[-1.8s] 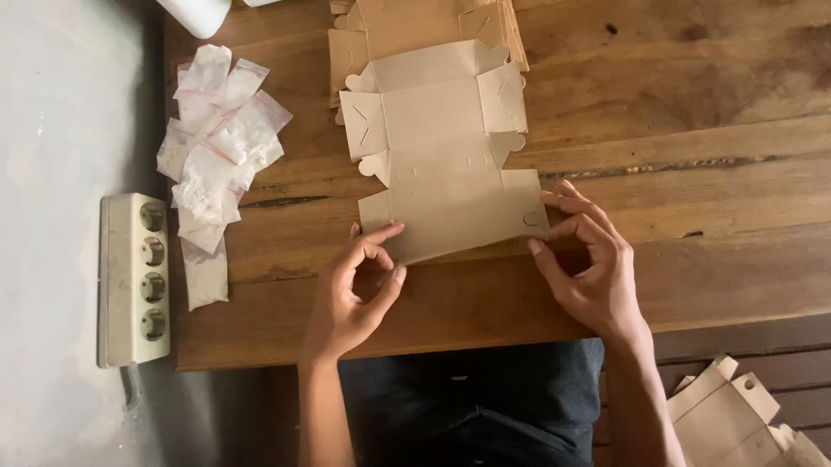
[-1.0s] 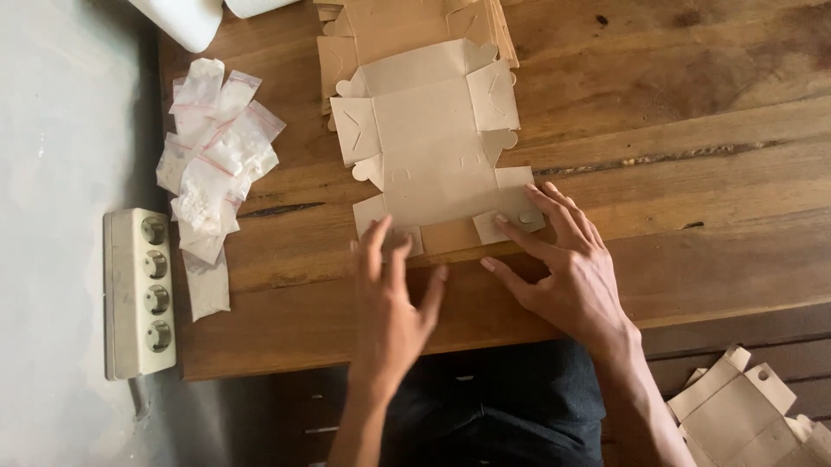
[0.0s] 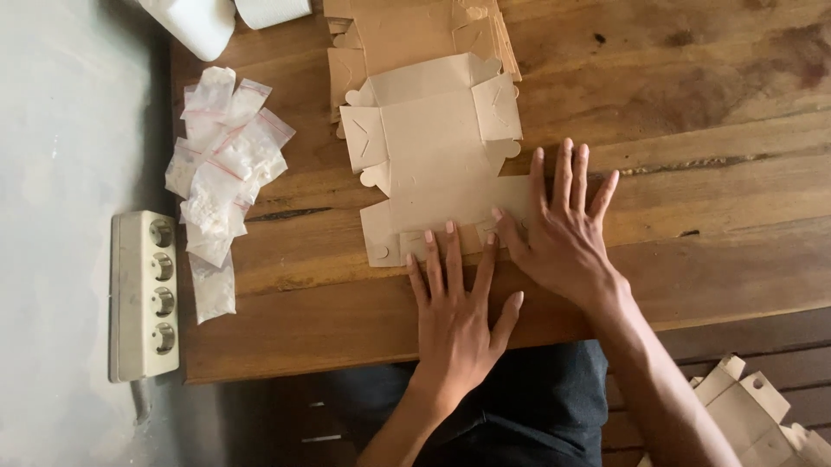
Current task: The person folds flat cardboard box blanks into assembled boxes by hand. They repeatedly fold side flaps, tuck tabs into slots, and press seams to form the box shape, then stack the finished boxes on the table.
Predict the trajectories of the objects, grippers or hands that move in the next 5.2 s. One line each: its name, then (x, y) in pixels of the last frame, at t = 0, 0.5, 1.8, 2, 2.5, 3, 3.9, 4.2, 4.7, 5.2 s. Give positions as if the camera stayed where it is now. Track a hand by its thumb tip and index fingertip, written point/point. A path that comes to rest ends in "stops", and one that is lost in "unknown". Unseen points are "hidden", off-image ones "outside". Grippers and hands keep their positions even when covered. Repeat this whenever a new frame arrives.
right hand: (498, 213)/(540, 148) (507, 235)/(542, 171) (498, 220)/(530, 153) (506, 244)/(536, 180) (505, 236)/(546, 173) (490, 211)/(542, 137) (500, 218)/(551, 149) (487, 194)/(541, 123) (519, 258)/(585, 196) (512, 234)/(576, 175)

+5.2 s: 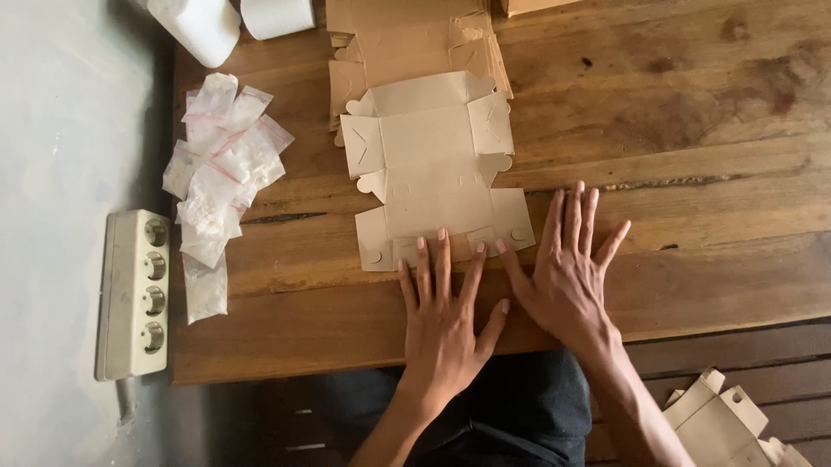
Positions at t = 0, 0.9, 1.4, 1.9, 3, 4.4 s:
flat cardboard box blank: (434, 173) (412, 175) (416, 172) stops
left hand: (507, 303)/(483, 242) (362, 269)/(364, 246) (383, 256)/(366, 238) (383, 230)/(366, 209) stops
right hand: (501, 243)/(563, 189) (410, 283)/(397, 233) (408, 287)/(389, 249) stops

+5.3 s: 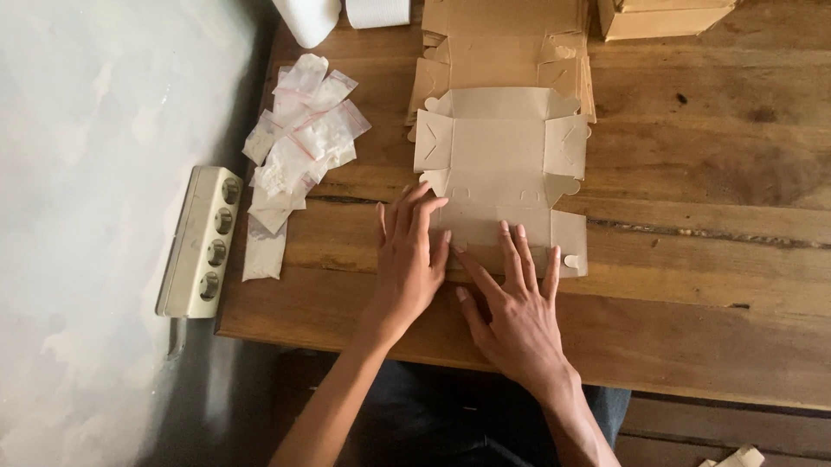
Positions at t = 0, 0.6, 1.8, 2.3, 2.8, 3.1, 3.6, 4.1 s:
left hand: (442, 232)/(445, 203) (442, 256)/(438, 224) (444, 246)/(444, 215) (443, 258)/(440, 229) (442, 246)/(438, 211) (443, 241)/(442, 210) (443, 261)/(436, 226) (471, 273)/(441, 244)
right hand: (461, 292)/(457, 252) (462, 291)/(454, 249) (463, 292)/(455, 249) (463, 292)/(457, 249) (462, 293)/(454, 250) (462, 293)/(456, 251) (463, 292)/(455, 250) (551, 276)/(563, 230)

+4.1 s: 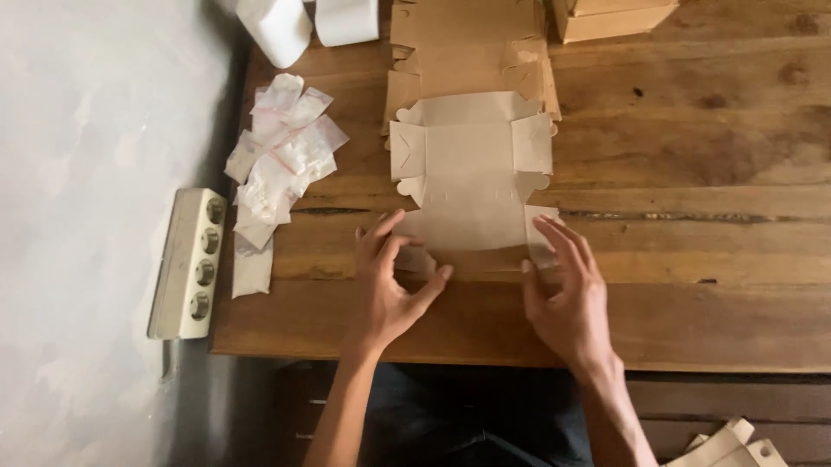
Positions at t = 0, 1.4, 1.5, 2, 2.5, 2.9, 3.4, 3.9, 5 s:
flat cardboard box blank: (473, 184) (480, 217) (480, 212) (477, 206) (474, 211) stops
left hand: (452, 270)/(421, 245) (528, 311)/(524, 210) (528, 312)/(534, 209) (530, 278)/(518, 239) (523, 289)/(518, 232) (521, 292)/(512, 239) (517, 297)/(517, 236) (518, 298)/(513, 239) (517, 294)/(513, 246)
right hand: (528, 267)/(534, 222) (576, 282)/(577, 257) (571, 280)/(574, 257) (542, 288)/(532, 274) (533, 272)/(593, 223) (530, 225)/(589, 173) (529, 295)/(587, 245) (532, 235)/(582, 189) (531, 261)/(584, 211)

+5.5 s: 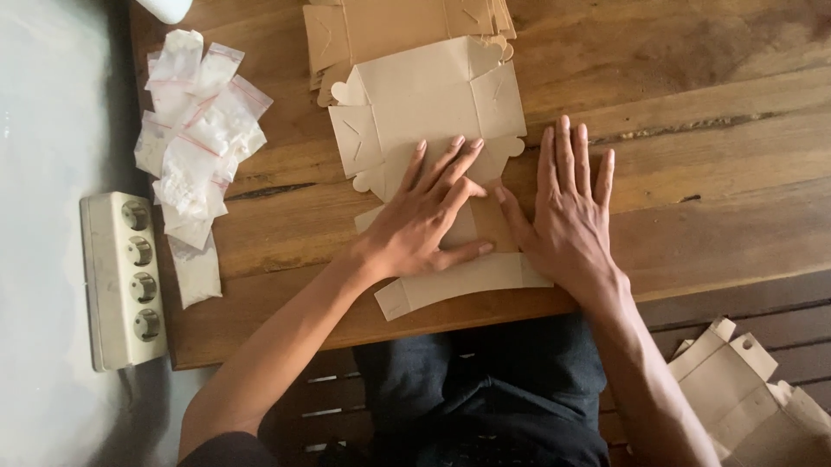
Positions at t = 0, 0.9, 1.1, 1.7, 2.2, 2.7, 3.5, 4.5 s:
left hand: (493, 248)/(482, 194) (493, 249)/(482, 193) (493, 250)/(479, 196) (492, 249)/(480, 194) (492, 249)/(480, 194) (347, 211)/(333, 197) (405, 301)/(387, 261) (394, 251)/(348, 212)
right hand: (499, 192)/(550, 128) (509, 216)/(550, 147) (499, 189)/(546, 122) (508, 218)/(548, 149) (506, 231)/(557, 158) (495, 182)/(555, 116) (425, 265)/(420, 201) (417, 268)/(400, 221)

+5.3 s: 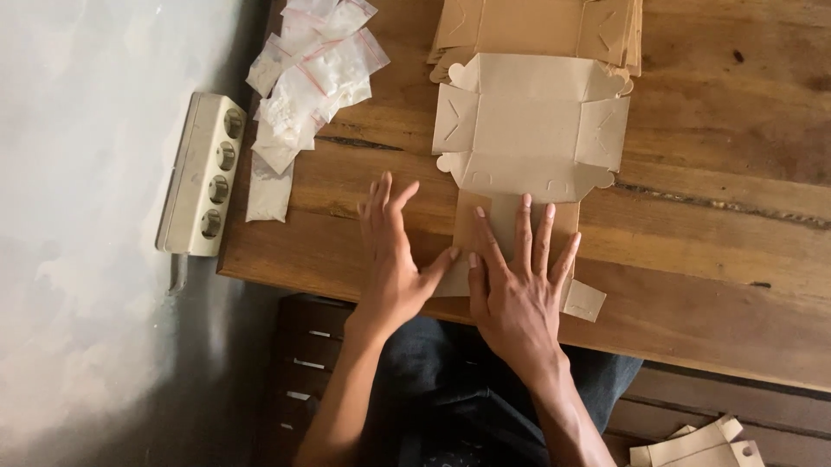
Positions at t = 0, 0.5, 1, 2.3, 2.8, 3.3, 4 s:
left hand: (461, 254)/(418, 179) (468, 223)/(419, 152) (469, 236)/(424, 171) (462, 242)/(432, 177) (459, 233)/(425, 169) (464, 199)/(434, 139) (460, 248)/(427, 187)

